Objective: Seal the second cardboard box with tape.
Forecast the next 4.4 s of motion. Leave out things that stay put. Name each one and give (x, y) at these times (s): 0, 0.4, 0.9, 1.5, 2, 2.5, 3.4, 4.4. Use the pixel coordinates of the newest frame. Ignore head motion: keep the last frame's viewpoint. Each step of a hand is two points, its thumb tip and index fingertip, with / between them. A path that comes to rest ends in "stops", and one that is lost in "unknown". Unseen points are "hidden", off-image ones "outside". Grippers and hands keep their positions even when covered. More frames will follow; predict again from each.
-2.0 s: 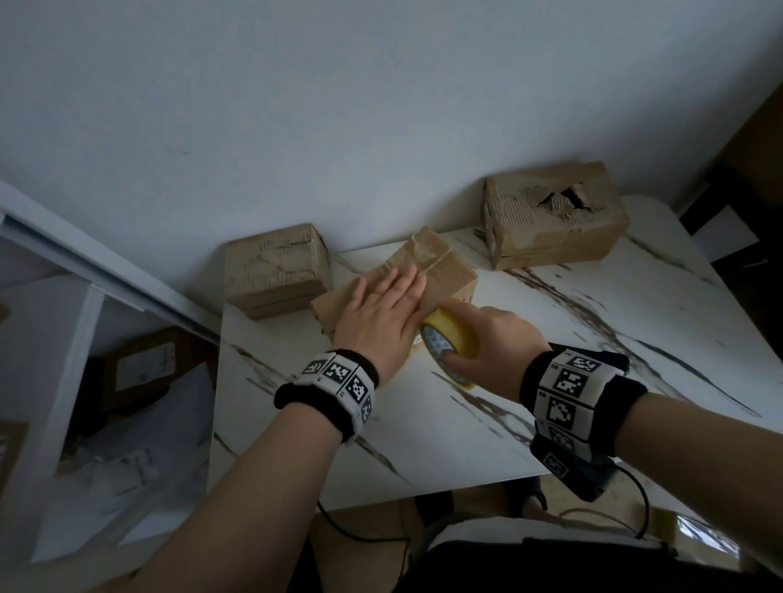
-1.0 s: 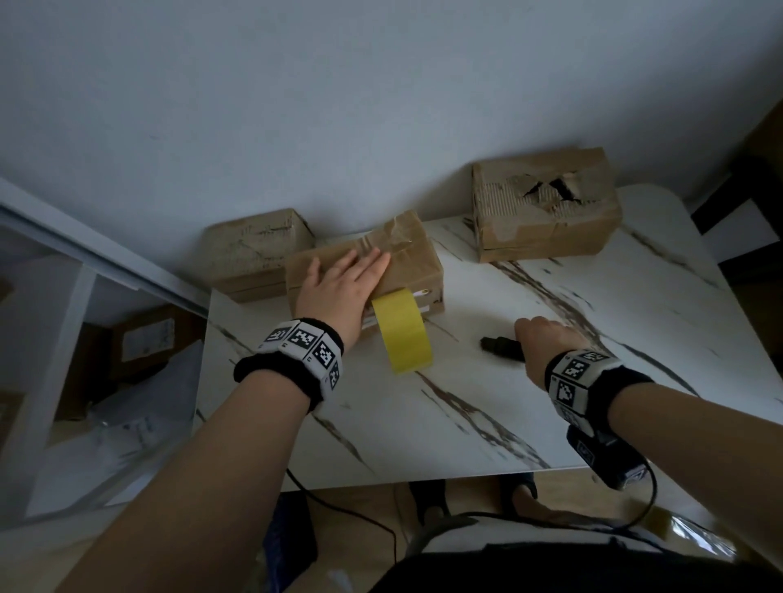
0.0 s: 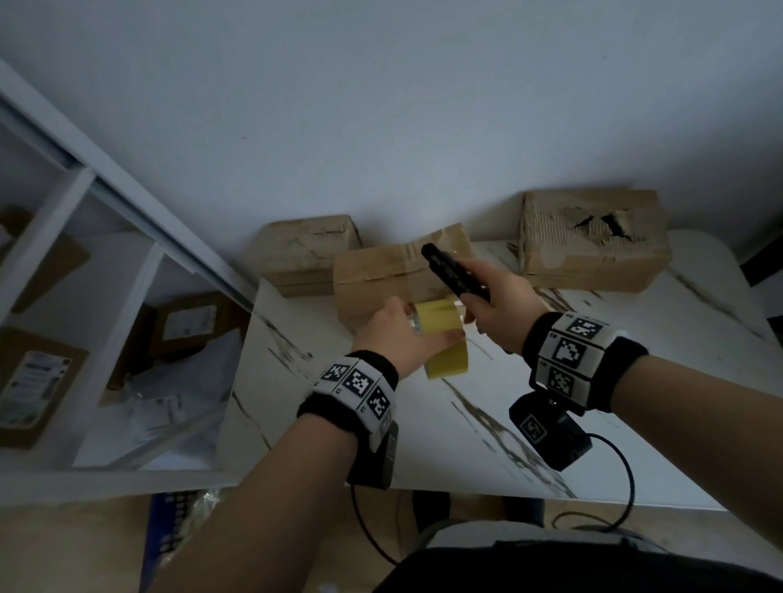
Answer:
yellow tape roll: (442, 337) (441, 339) (438, 354) (445, 362) (436, 379) (437, 356) (436, 363) (426, 399)
black utility knife: (462, 281) (465, 299) (446, 282) (442, 271) (444, 275) (454, 284) (451, 299) (514, 367)
left hand: (458, 326)/(410, 308) (456, 333)/(432, 320) (460, 343)/(441, 332) (456, 337)/(440, 336) (452, 352)/(432, 339) (445, 323)/(421, 308) (447, 328)/(420, 307) (435, 424)/(415, 356)
right hand: (466, 292)/(451, 259) (462, 305)/(445, 271) (441, 297)/(441, 267) (447, 306)/(447, 270) (446, 302)/(445, 268) (463, 287)/(445, 279) (474, 283)/(474, 296) (524, 381)/(516, 360)

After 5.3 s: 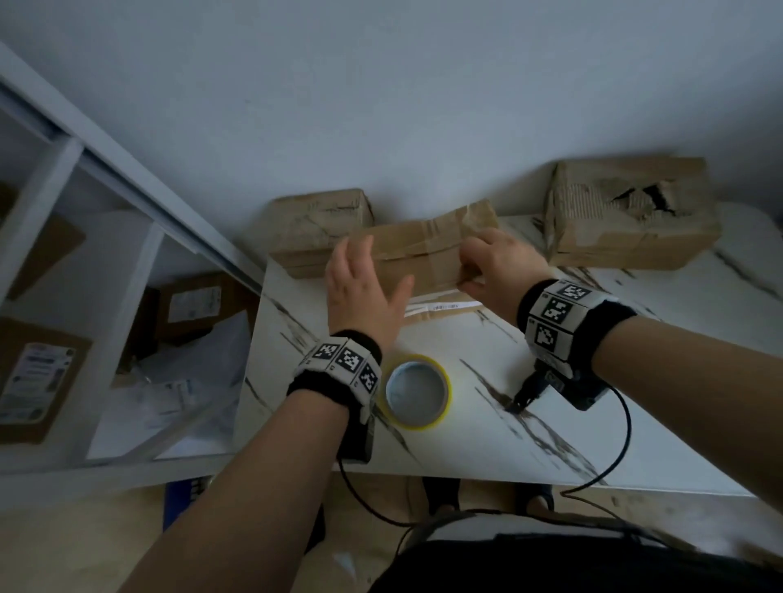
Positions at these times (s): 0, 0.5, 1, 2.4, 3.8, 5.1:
medium cardboard box with white label: (422, 260) (446, 270) (450, 271) (449, 292) stops
yellow tape roll: (416, 391) (416, 391) (416, 391) (460, 309) (475, 247) (475, 250)
left hand: (405, 273)/(365, 234) (407, 299)/(348, 235) (406, 305)/(375, 274) (449, 324)/(442, 297) (453, 220)/(456, 204) (435, 221)/(435, 227)
right hand: (465, 278)/(469, 262) (486, 263)/(525, 229) (488, 302)/(530, 292) (469, 329)/(462, 320) (480, 245)/(465, 237) (482, 252)/(498, 274)

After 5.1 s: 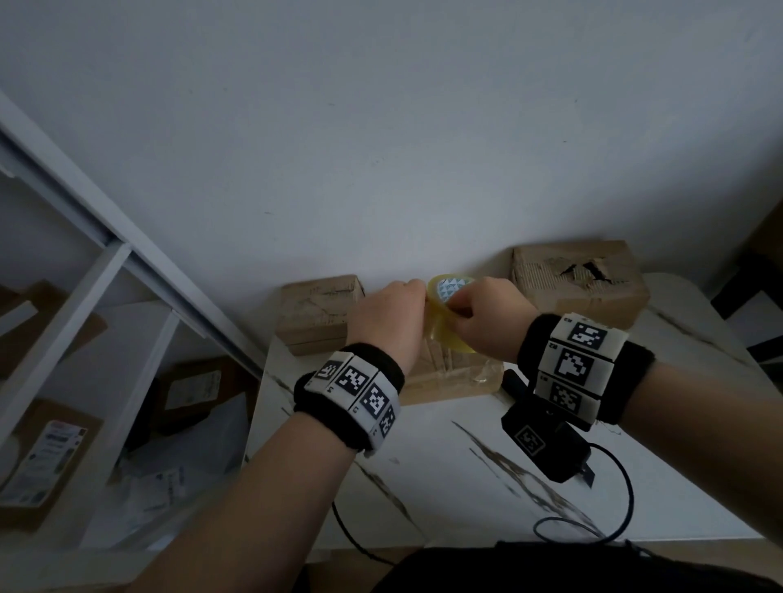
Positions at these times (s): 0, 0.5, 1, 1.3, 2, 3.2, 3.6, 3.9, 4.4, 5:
yellow tape roll: (451, 313) (456, 322) (460, 326) (463, 328) (451, 335) (510, 339) (504, 328) (523, 323) stops
left hand: (417, 292)/(418, 297) (427, 303)/(425, 307) (429, 304)/(426, 312) (433, 313)/(428, 311) (406, 306)/(408, 319) (361, 313)/(362, 322) (353, 323)/(355, 329) (346, 332)/(351, 346) (353, 333)/(357, 346) (354, 332)/(364, 344)
right hand: (457, 314)/(470, 329) (448, 304)/(458, 328) (455, 308)/(455, 318) (457, 308)/(466, 325) (441, 321)/(450, 330) (463, 319)/(516, 323) (487, 305)/(498, 310) (475, 311)/(505, 314) (474, 315)/(516, 314) (479, 314)/(520, 310)

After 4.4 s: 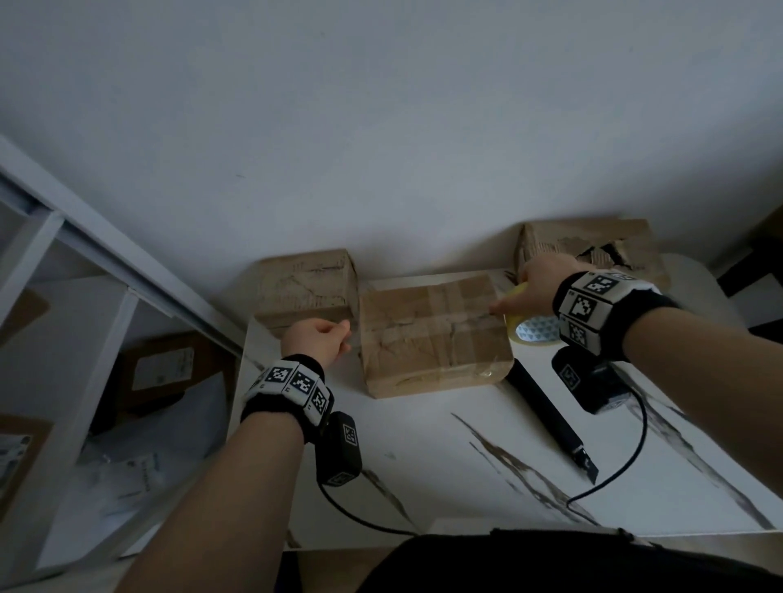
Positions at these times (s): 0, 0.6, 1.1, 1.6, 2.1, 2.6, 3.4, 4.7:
left hand: (345, 320)/(350, 336) (345, 318)/(358, 332) (344, 315)/(360, 322) (353, 315)/(355, 327) (357, 323)/(354, 325) (396, 321)/(363, 297) (458, 362)/(428, 309) (511, 377)/(488, 283)

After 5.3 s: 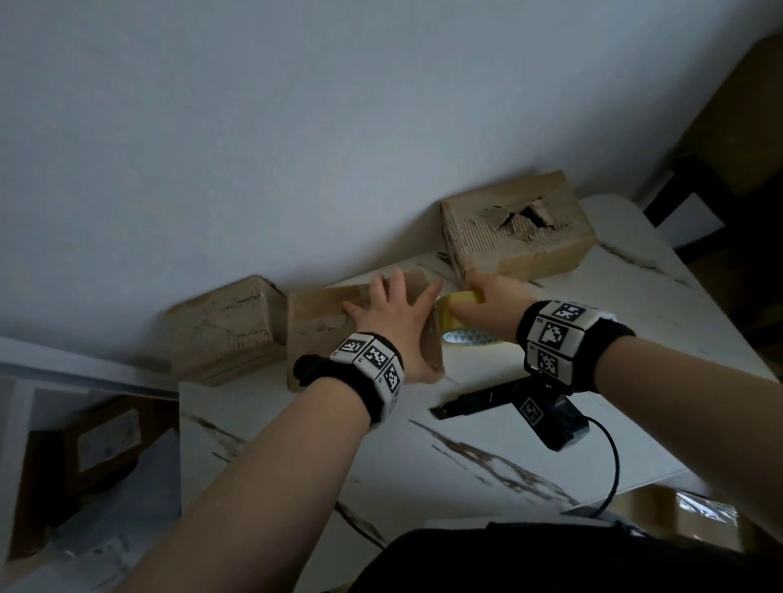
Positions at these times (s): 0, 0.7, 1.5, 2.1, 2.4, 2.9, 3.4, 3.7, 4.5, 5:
medium cardboard box with white label: (365, 330) (374, 340) (322, 357) (301, 365) (299, 368) (297, 370) (296, 373) (295, 370) (305, 363) (314, 355)
yellow tape roll: (467, 319) (412, 267) (398, 298) (368, 313) (371, 312) (330, 295) (313, 296) (311, 287) (322, 293) (323, 290)
left hand: (442, 377)/(438, 281) (412, 361)/(359, 259) (337, 399)/(272, 305) (344, 373)/(277, 300) (350, 380)/(278, 303) (348, 377)/(266, 303) (348, 378)/(252, 299) (340, 368)/(230, 305) (332, 363)/(276, 297) (373, 364)/(302, 280)
right hand: (446, 300)/(461, 302) (374, 211)/(411, 233) (333, 296)/(387, 276) (297, 299)/(341, 287) (327, 267)/(350, 281) (288, 274)/(316, 265) (261, 263)/(293, 264) (257, 257)/(292, 253) (259, 259)/(292, 247) (260, 260)/(296, 244)

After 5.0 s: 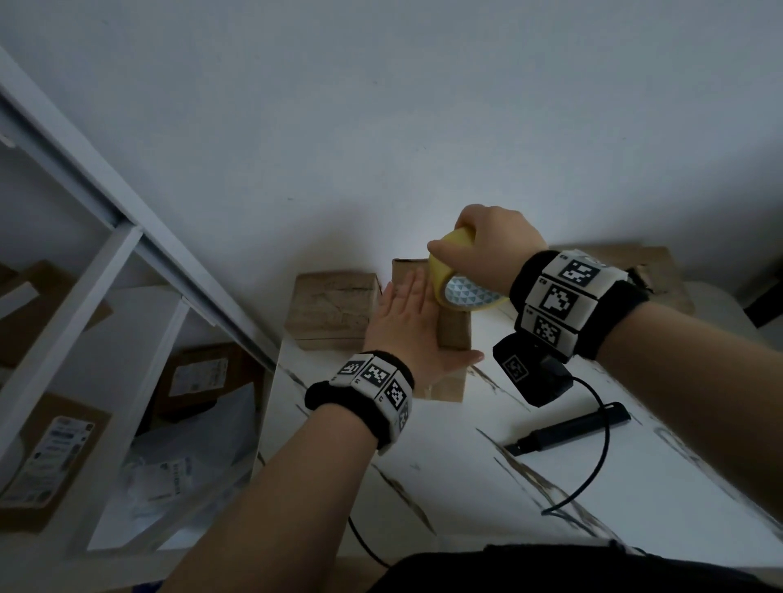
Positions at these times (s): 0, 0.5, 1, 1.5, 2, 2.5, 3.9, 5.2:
medium cardboard box with white label: (431, 330) (428, 326) (430, 326) (435, 323) (435, 345) (436, 385) (457, 364) (449, 362)
yellow tape roll: (466, 273) (538, 304) (510, 331) (508, 326) (481, 316) (436, 353) (546, 340) (541, 360)
left hand: (481, 349)/(435, 270) (474, 344)/(427, 270) (475, 348)/(431, 274) (476, 331)/(424, 280) (412, 344)/(372, 326) (425, 419)/(366, 347) (455, 425)/(399, 334) (515, 418)/(484, 317)
right hand: (431, 237)/(456, 235) (493, 271)/(518, 275) (481, 303)/(508, 314) (475, 299)/(500, 308) (457, 273)/(473, 294) (414, 324)/(432, 331) (494, 335)/(537, 324) (496, 353)/(519, 344)

